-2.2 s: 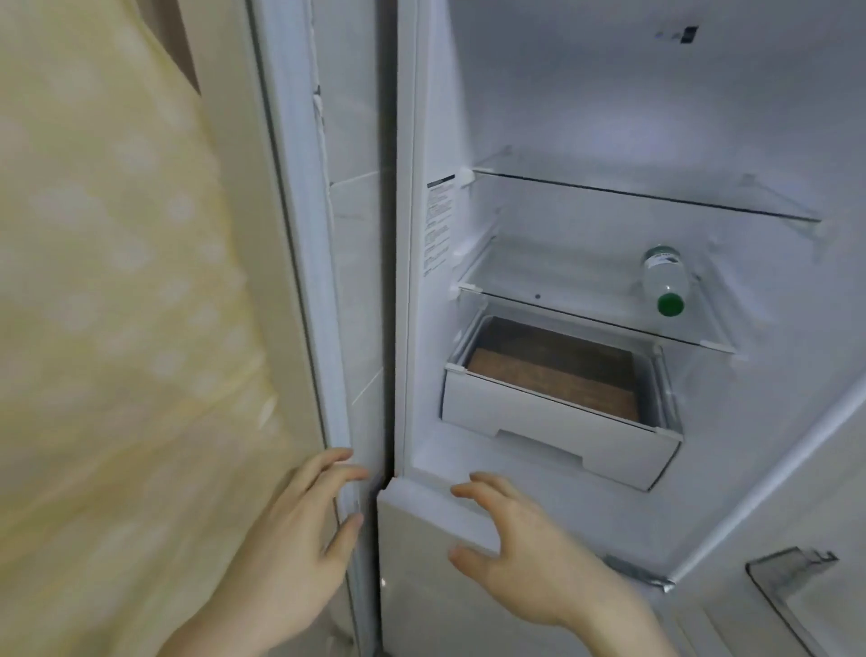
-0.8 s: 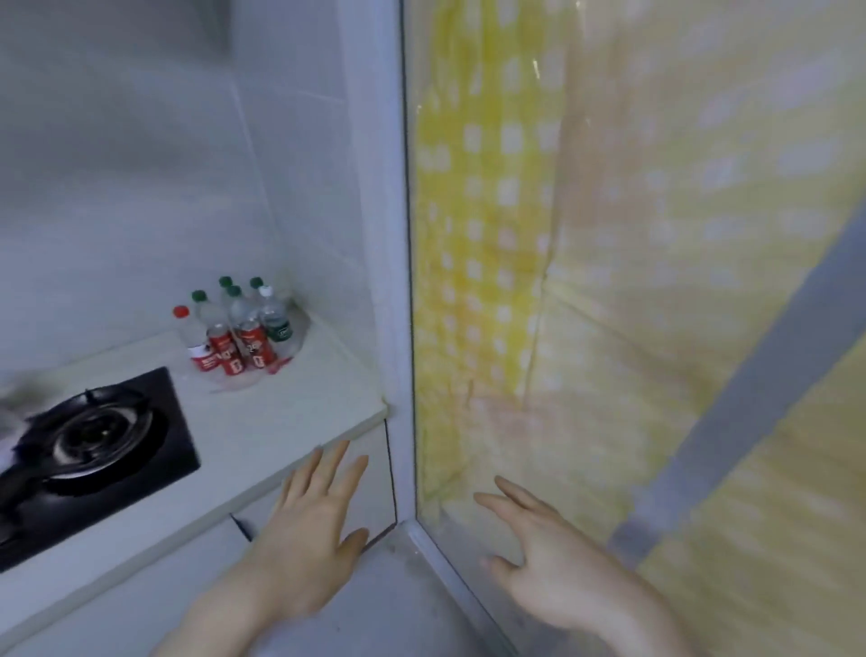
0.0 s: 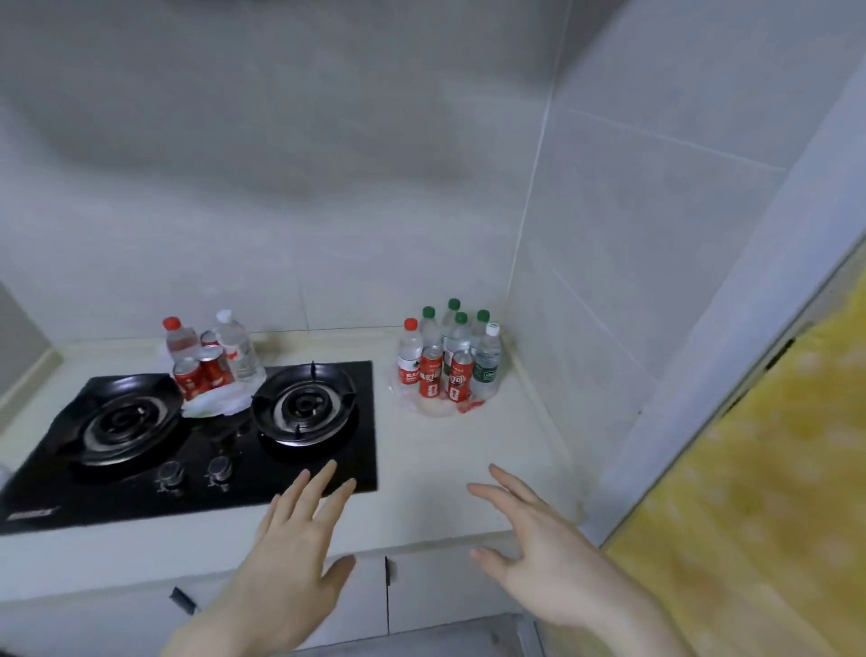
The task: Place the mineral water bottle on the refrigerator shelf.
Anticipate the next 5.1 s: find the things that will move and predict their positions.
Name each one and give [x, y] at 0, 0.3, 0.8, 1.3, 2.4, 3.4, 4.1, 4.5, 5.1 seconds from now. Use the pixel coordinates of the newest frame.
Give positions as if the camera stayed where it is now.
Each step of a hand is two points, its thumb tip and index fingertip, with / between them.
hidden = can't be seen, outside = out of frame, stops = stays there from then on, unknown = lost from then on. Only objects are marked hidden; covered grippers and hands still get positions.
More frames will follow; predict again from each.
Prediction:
red-capped water bottle: [409, 355] [409, 355] [409, 355] [409, 355] [410, 355] [398, 363] [532, 475] outside outside
white-capped water bottle with dark green label: [487, 360] [487, 360] [487, 360] [487, 360] [486, 360] [475, 396] [598, 548] outside hidden
left hand: [355, 544]/[348, 465] [342, 479]/[329, 415] [371, 415]/[360, 366] [365, 370]/[370, 334] [412, 325]/[408, 325] [400, 319]/[400, 310] [552, 445]/[558, 427] outside/[770, 632] outside
right hand: [472, 541]/[467, 476] [460, 459]/[451, 411] [449, 397]/[440, 361] [433, 371]/[433, 347] [485, 339]/[481, 333] [474, 360]/[474, 343] [612, 515]/[611, 490] outside unknown

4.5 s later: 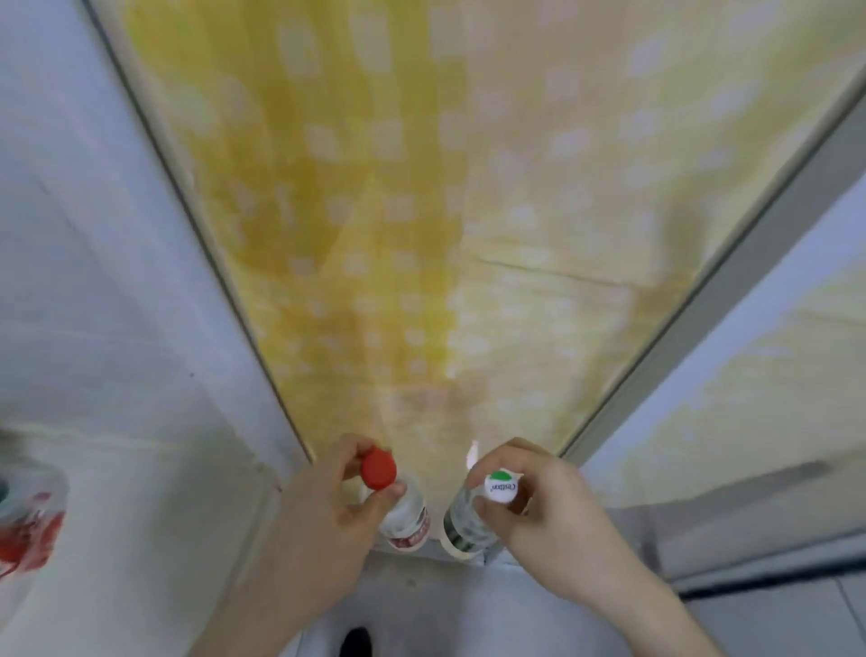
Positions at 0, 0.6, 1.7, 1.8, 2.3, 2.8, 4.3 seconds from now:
red-capped water bottle: [398, 505] [684, 490] outside outside outside outside hidden
white-capped water bottle with dark green label: [475, 517] [790, 561] outside outside hidden hidden hidden
left hand: [401, 482]/[387, 458] [685, 477]/[699, 443] outside outside unknown
right hand: [478, 502]/[467, 486] [844, 582]/[849, 556] outside outside unknown

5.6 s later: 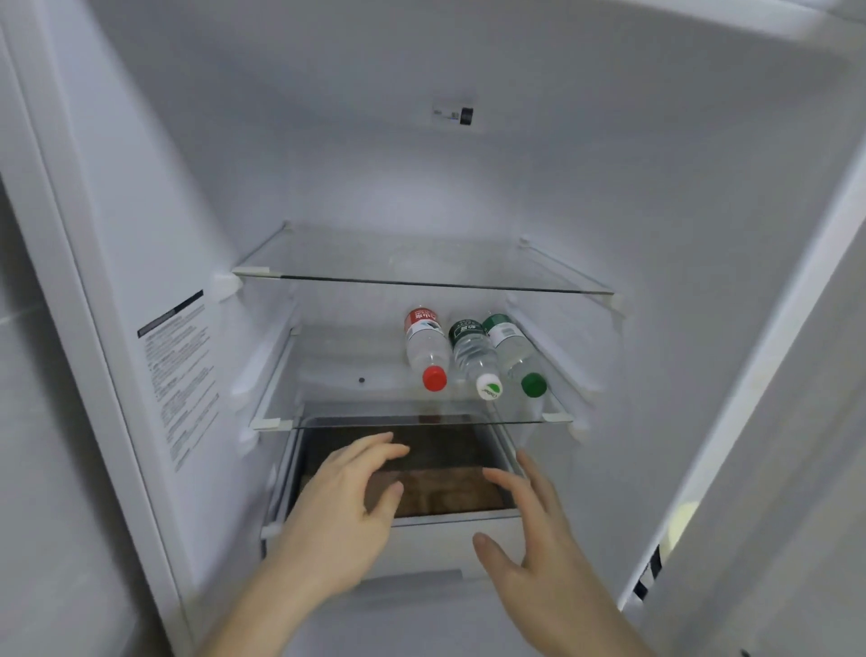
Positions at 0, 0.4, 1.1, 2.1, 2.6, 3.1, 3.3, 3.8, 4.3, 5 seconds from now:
left hand: [397, 479]/[408, 441] [340, 606]/[348, 550] outside unknown
right hand: [472, 530]/[476, 469] [451, 594]/[450, 513] outside unknown

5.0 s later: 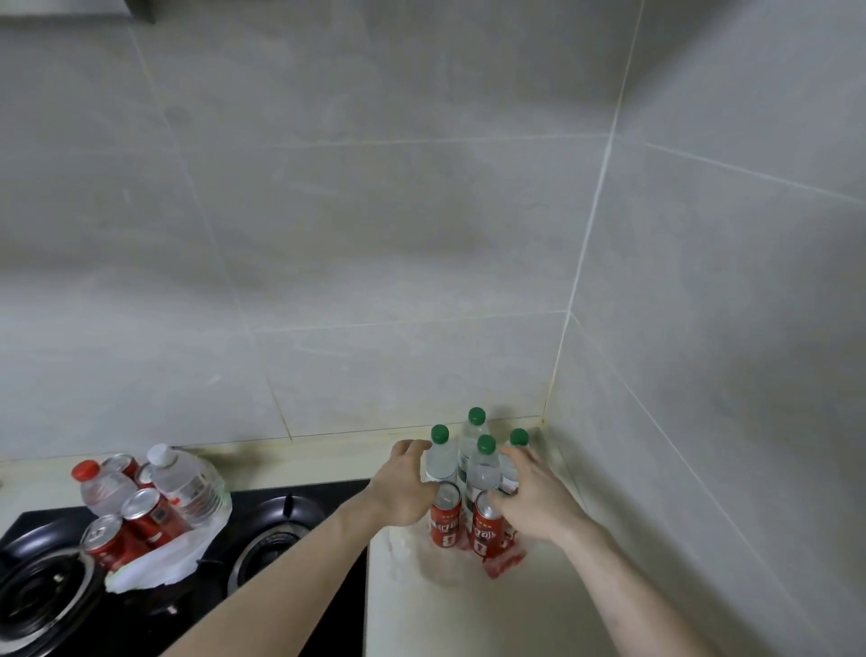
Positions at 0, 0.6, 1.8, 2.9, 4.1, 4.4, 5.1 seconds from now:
green-capped water bottle: [440, 462] [440, 454] [375, 475] outside hidden hidden hidden
green-capped water bottle: [483, 473] [480, 470] [469, 480] outside hidden hidden hidden
left hand: [435, 483]/[426, 441] [446, 441]/[439, 434] [378, 430]/[376, 422] outside unknown
right hand: [490, 486]/[498, 442] [477, 453]/[481, 430] [465, 454]/[467, 427] outside unknown

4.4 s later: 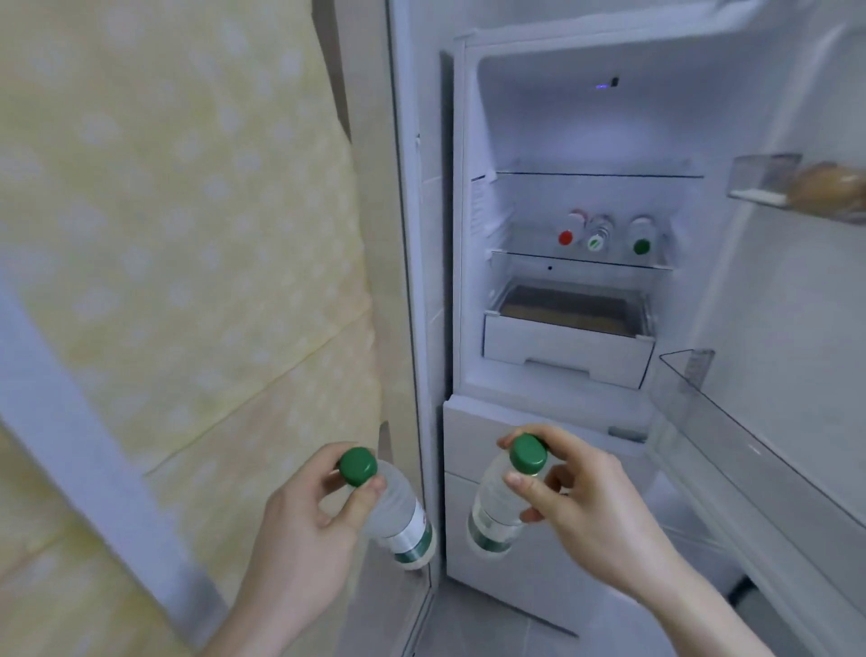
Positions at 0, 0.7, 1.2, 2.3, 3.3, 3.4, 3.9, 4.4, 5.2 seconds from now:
green-capped water bottle: [394, 513] [500, 306] [532, 201] [536, 192] [544, 187] stops
green-capped water bottle: [503, 500] [562, 382] [588, 303] [586, 223] [561, 216] [554, 216] [531, 217] [526, 229] [533, 221]
left hand: [374, 477]/[370, 455] [468, 329]/[465, 319] [499, 232]/[492, 224] [546, 232]/[539, 221] [532, 216]/[538, 210] [521, 205]/[528, 198] [513, 212]/[520, 209] [527, 232]/[524, 224] [559, 245]/[535, 213]
right hand: [508, 473]/[507, 449] [569, 364]/[571, 345] [601, 291]/[603, 273] [604, 218]/[608, 206] [580, 212]/[586, 202] [573, 210]/[581, 200] [534, 226]/[538, 209] [534, 258]/[540, 234] [585, 263]/[598, 235]

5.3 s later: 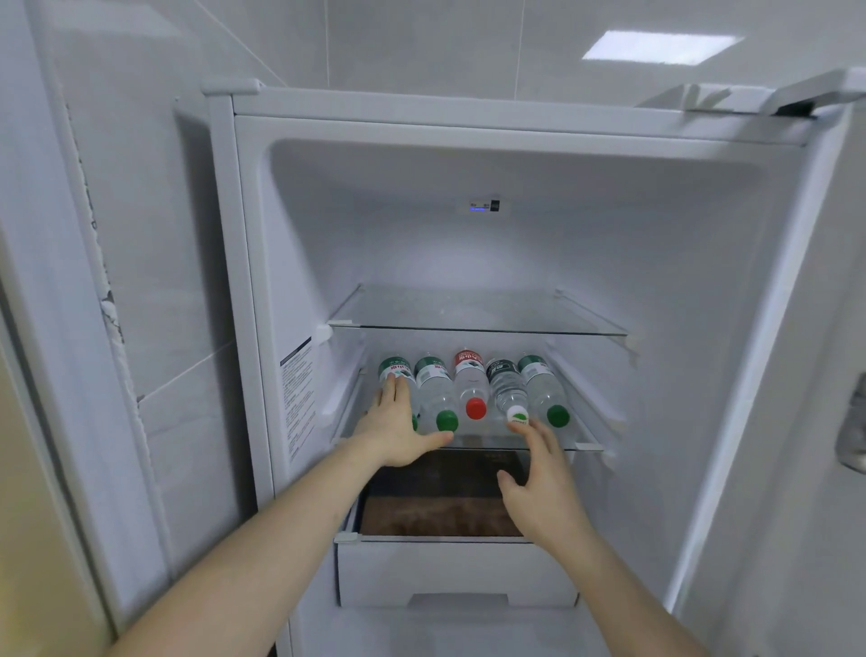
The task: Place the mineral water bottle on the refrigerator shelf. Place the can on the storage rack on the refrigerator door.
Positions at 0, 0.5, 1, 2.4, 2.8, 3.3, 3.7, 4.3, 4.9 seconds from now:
left hand: [452, 433]/[401, 372] [453, 418]/[414, 367] [449, 412]/[420, 368] unknown
right hand: [498, 470]/[508, 419] [509, 466]/[527, 407] [503, 462]/[527, 399] unknown

